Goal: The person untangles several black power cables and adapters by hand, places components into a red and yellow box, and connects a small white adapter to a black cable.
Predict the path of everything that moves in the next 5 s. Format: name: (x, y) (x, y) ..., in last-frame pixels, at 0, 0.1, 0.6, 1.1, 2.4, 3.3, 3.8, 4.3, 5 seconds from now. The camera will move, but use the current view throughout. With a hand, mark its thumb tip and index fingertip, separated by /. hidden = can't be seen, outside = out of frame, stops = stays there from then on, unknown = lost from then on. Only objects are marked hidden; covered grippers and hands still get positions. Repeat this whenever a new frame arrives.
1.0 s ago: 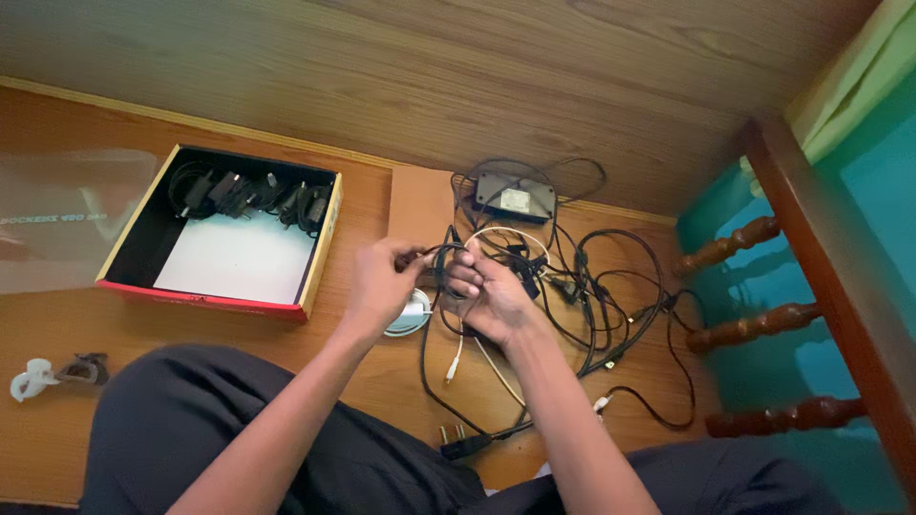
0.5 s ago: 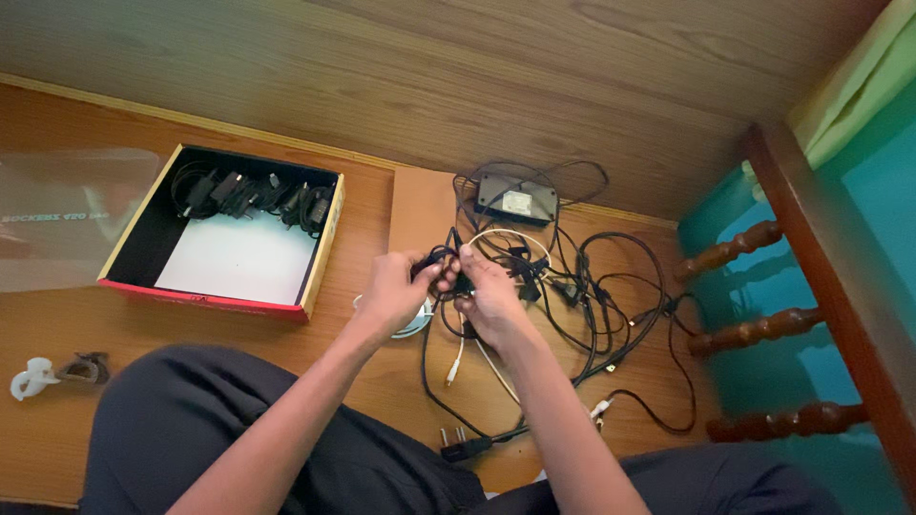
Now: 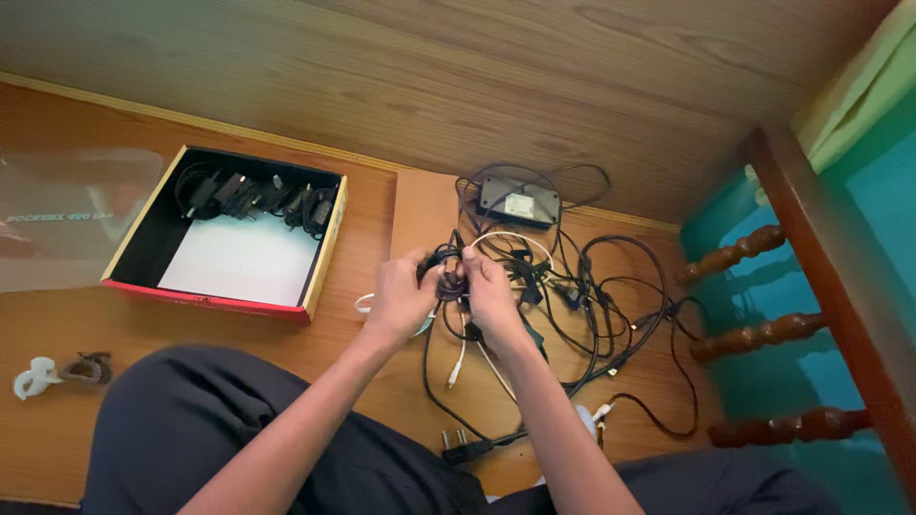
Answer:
small coiled black cable: (448, 272) (449, 270) (449, 273) (455, 274) (447, 254) (454, 281) (452, 273) (461, 268) (450, 252)
left hand: (440, 267)/(435, 257) (442, 268)/(438, 238) (441, 281)/(444, 273) (450, 266)/(450, 268) (445, 269)/(444, 260) (448, 297)/(450, 292) (446, 289)/(449, 279) (453, 281)/(454, 274) (445, 267)/(446, 260)
right hand: (470, 248)/(461, 278) (471, 250)/(463, 277) (463, 251)/(459, 278) (477, 251)/(469, 275) (475, 265)/(472, 255) (480, 270)/(470, 268) (463, 279)/(466, 252) (487, 247)/(484, 245) (478, 262)/(483, 263)

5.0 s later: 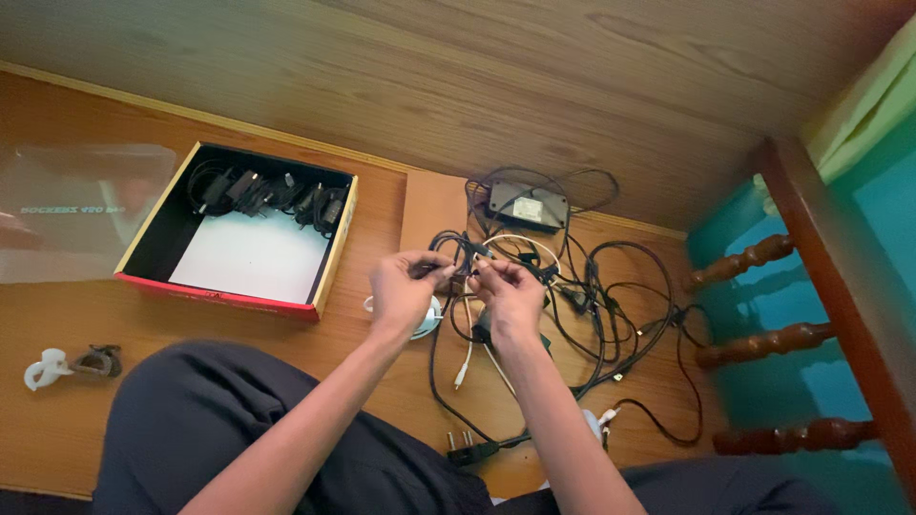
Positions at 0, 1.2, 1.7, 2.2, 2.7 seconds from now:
small coiled black cable: (455, 255) (466, 263) (470, 264) (483, 264) (418, 298)
left hand: (450, 269)/(451, 262) (461, 281)/(460, 274) (450, 266)/(451, 261) (417, 253)/(417, 248) (395, 254)/(387, 247)
right hand: (483, 265)/(488, 267) (474, 269)/(484, 244) (483, 262)/(490, 250) (487, 265)/(499, 257) (425, 298)/(442, 287)

